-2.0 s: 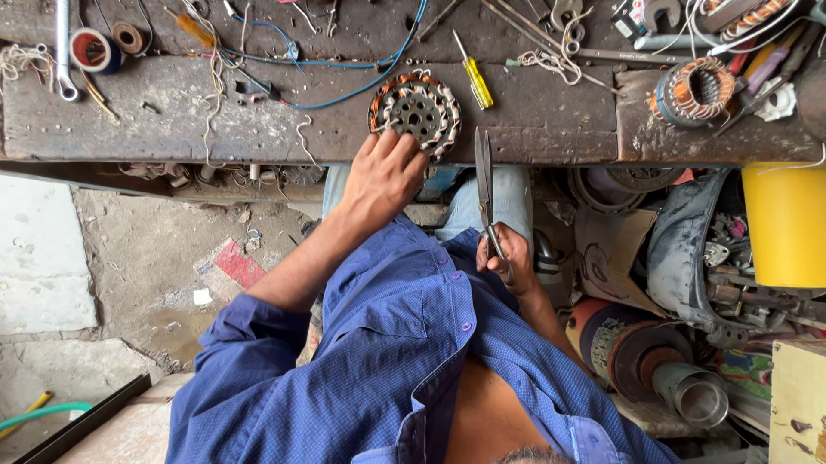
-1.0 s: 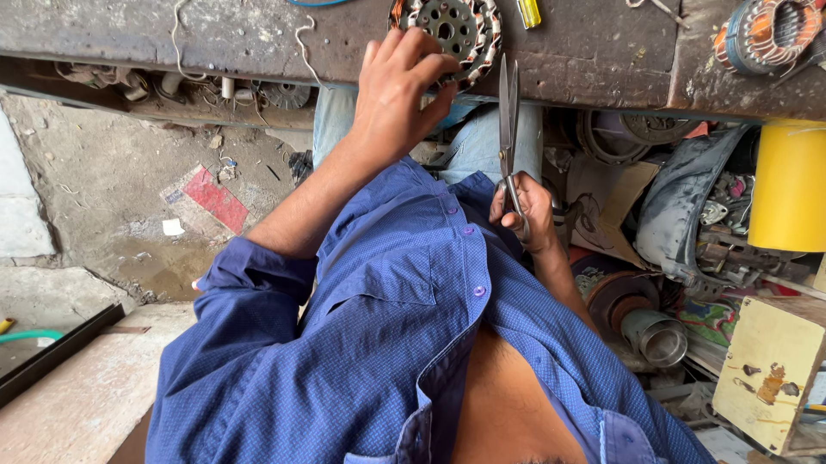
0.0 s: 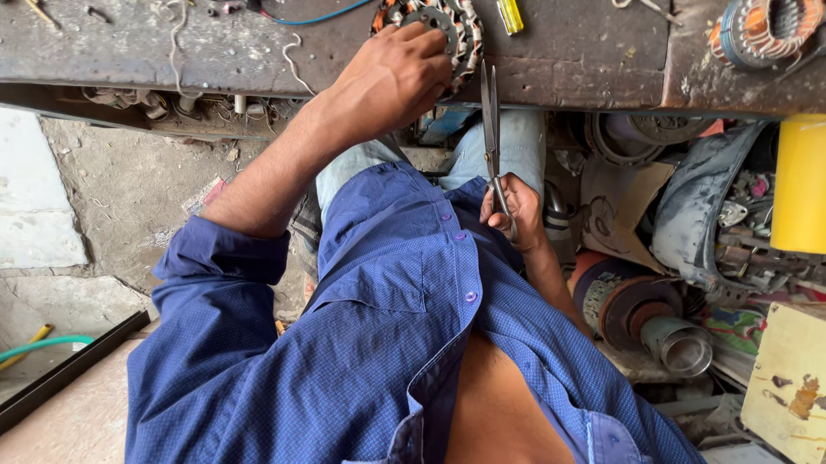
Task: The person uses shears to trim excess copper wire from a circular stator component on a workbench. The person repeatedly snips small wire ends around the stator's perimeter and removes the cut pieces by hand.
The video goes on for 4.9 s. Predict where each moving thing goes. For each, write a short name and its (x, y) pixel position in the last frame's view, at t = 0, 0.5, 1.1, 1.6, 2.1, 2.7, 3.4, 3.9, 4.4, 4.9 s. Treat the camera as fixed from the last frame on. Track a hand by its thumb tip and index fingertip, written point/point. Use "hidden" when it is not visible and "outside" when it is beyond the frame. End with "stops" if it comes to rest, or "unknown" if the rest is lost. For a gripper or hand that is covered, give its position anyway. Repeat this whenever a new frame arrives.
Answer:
large metal shears: (492, 157) (478, 159) (472, 173) (513, 139) (507, 141) (518, 137) (518, 140) (509, 139) (523, 122) (516, 138)
flat circular copper-wound stator: (429, 36) (443, 31) (421, 32) (411, 29) stops
left hand: (440, 84)/(431, 81) (439, 78)/(437, 65) (400, 64)/(371, 20) (405, 93)/(367, 7) (394, 90)/(362, 14) (389, 92)/(361, 3) (392, 93)/(364, 1) (392, 91)/(362, 2) (394, 84)/(371, 14) (395, 86)/(373, 15)
right hand: (494, 224)/(490, 198) (484, 227)/(484, 200) (483, 227)/(493, 209) (508, 208)/(555, 161) (514, 212)/(552, 161) (519, 208)/(562, 159) (517, 210)/(558, 162) (514, 204)/(529, 160) (514, 189)/(551, 153) (509, 206)/(555, 168)

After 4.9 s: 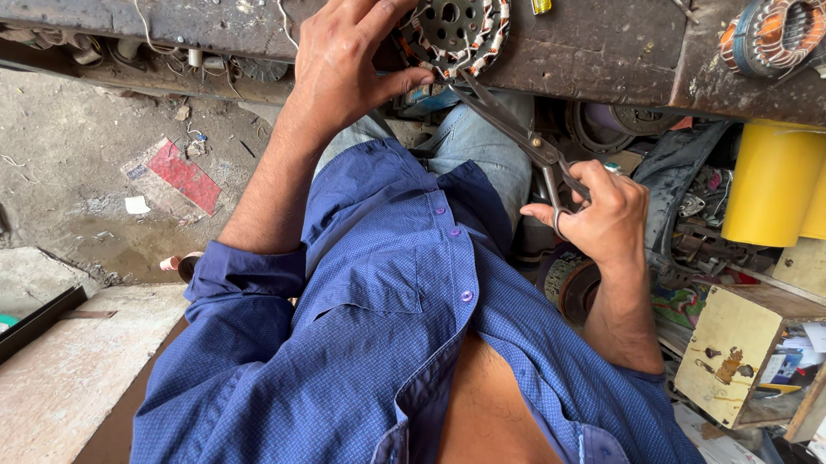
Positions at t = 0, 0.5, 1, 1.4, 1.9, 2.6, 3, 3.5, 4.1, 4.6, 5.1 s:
large metal shears: (536, 144) (545, 143) (549, 135) (532, 135) (590, 97) (515, 150) (535, 137) (539, 142) (540, 136) (542, 136) (523, 134)
left hand: (420, 81)/(410, 0) (422, 80)/outside (418, 80)/(397, 13) (418, 82)/(393, 4) (417, 80)/(391, 3) (429, 38)/(429, 31) (432, 40)/(429, 24) (433, 40)/(430, 24) (433, 42)/(430, 26) (429, 36)/(422, 22) (422, 27)/(409, 4)
right hand: (522, 214)/(573, 179) (542, 220)/(595, 181) (567, 209)/(595, 164) (558, 192)/(560, 167) (640, 175)/(576, 121) (516, 221)/(551, 185) (536, 208)/(583, 175) (539, 211)/(587, 180) (542, 209)/(592, 177) (552, 203)/(586, 162) (535, 200)/(547, 167)

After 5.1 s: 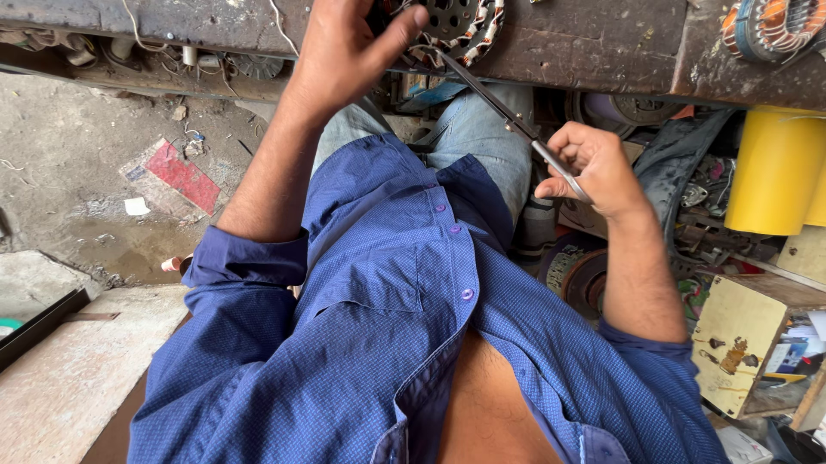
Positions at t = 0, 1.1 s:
large metal shears: (520, 126) (507, 153)
left hand: (414, 18)/outside (443, 61)/(436, 52)
right hand: (533, 192)/(546, 159) (512, 218)/(516, 192)

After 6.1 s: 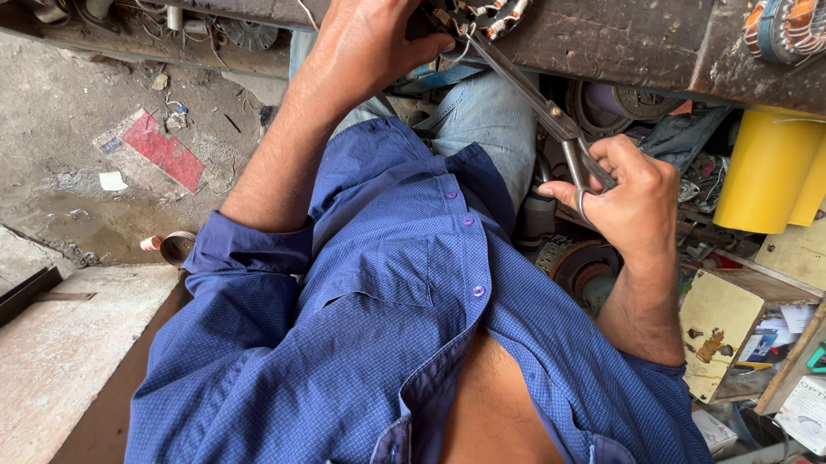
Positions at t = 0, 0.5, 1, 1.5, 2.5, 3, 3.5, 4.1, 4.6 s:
large metal shears: (555, 116) (556, 118) (558, 114) (600, 75) (523, 131) (527, 126) (552, 103) (520, 113) (484, 116)
right hand: (542, 186)/(591, 159) (550, 190)/(598, 162) (564, 183)/(595, 151) (635, 160)/(586, 122) (511, 194)/(551, 175) (513, 192)/(559, 172) (560, 176)/(600, 134) (557, 170)/(540, 149) (536, 177)/(500, 157)

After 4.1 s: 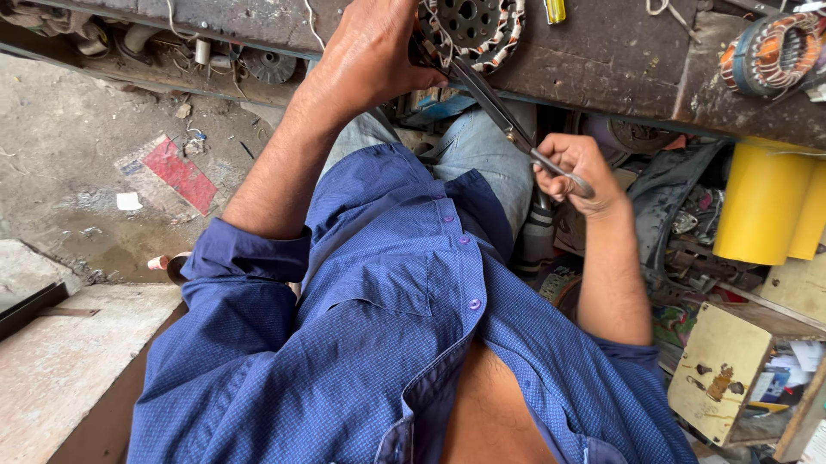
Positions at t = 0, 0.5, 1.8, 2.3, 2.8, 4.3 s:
large metal shears: (519, 134) (485, 136) (499, 161) (496, 167) (492, 171) (489, 178)
flat circular copper-wound stator: (467, 15) hidden (482, 34) (484, 17) stops
right hand: (555, 187)/(539, 168) (535, 192)/(501, 175) (508, 222)/(518, 193) (504, 224)/(515, 201) (496, 222)/(509, 203) (489, 219)/(504, 207)

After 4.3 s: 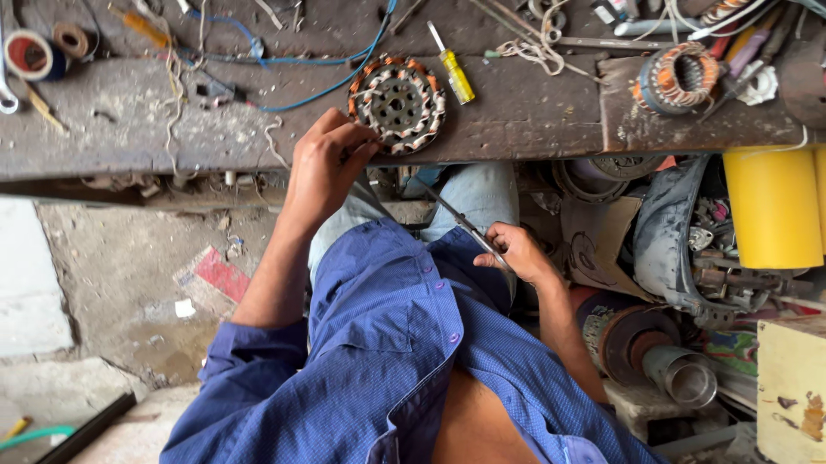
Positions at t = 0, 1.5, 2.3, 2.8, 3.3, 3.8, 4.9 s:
large metal shears: (467, 226) (464, 221) (464, 223) (483, 217) (472, 221) stops
left hand: (373, 148)/(374, 138) (374, 147)/(381, 131) (372, 151)/(379, 131) (366, 142)/(361, 134) (369, 137)/(366, 133) (362, 135)/(356, 134) (373, 132)/(365, 131)
right hand: (475, 263)/(488, 249) (475, 261)/(487, 245) (475, 262)/(489, 247) (511, 273)/(508, 245) (495, 272)/(496, 247) (491, 268)/(495, 248) (488, 266)/(494, 247)

